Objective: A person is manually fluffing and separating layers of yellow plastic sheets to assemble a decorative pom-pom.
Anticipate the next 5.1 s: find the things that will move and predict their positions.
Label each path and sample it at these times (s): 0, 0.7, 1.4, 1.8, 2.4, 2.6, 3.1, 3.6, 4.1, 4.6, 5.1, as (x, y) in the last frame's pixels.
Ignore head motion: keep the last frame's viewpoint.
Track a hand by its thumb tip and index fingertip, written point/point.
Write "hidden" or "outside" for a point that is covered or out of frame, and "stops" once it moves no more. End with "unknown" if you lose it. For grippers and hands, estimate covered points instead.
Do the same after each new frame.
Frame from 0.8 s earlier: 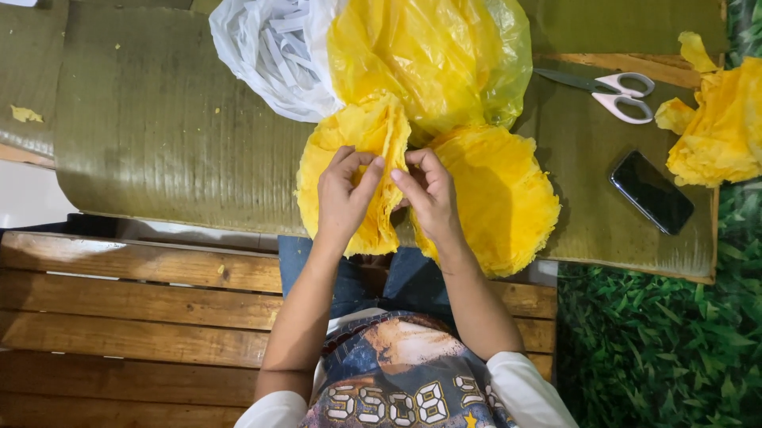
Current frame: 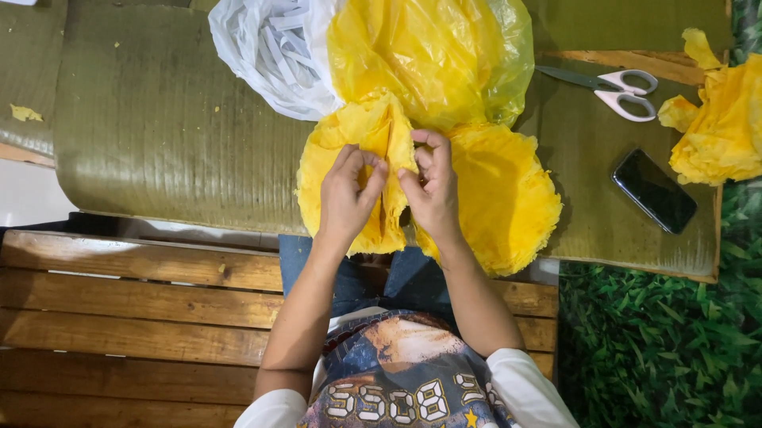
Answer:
loose bunch of yellow sheets: (341, 175) (341, 175) (343, 175) (343, 177) (196, 163) (249, 157) (342, 175) (344, 178) (241, 169) (343, 174) (342, 175)
left hand: (385, 166)/(379, 169) (383, 158)/(380, 155) (380, 182)/(389, 164) (367, 201)/(374, 158) (249, 180)/(205, 130) (253, 164)/(229, 124) (411, 184)/(383, 161) (354, 171)/(365, 148) (244, 201)/(173, 128) (372, 182)/(390, 169) (383, 178)/(379, 169)
right hand: (405, 172)/(415, 138) (407, 172)/(413, 159) (408, 192)/(391, 174) (405, 196)/(400, 149) (438, 184)/(453, 135) (436, 179)/(447, 135) (408, 178)/(411, 176) (402, 182)/(434, 120) (433, 189)/(445, 136) (423, 165)/(417, 156) (410, 166)/(411, 176)

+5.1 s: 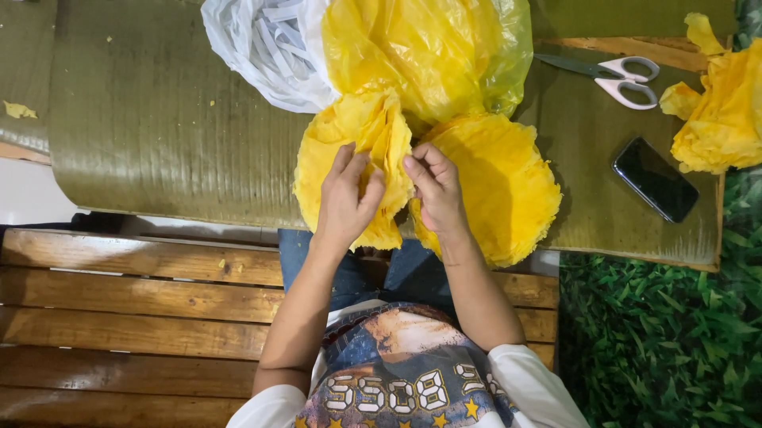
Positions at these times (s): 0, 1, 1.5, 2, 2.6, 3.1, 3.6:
stack of round yellow sheets: (393, 164) (411, 167) (411, 164) (390, 155) (414, 157) (404, 161) (400, 164)
loose bunch of yellow sheets: (338, 169) (343, 171) (342, 172) (220, 147) (342, 165) stops
left hand: (379, 171)/(375, 162) (346, 159)/(342, 156) (356, 204)/(354, 150) (263, 180)/(220, 113) (373, 174)/(392, 158) (391, 177)/(385, 159) (390, 167)/(386, 162)
right hand: (406, 158)/(408, 169) (404, 191)/(401, 155) (412, 196)/(409, 138) (439, 177)/(454, 119) (421, 157)/(435, 120) (408, 153)/(407, 149) (397, 141)/(401, 144)

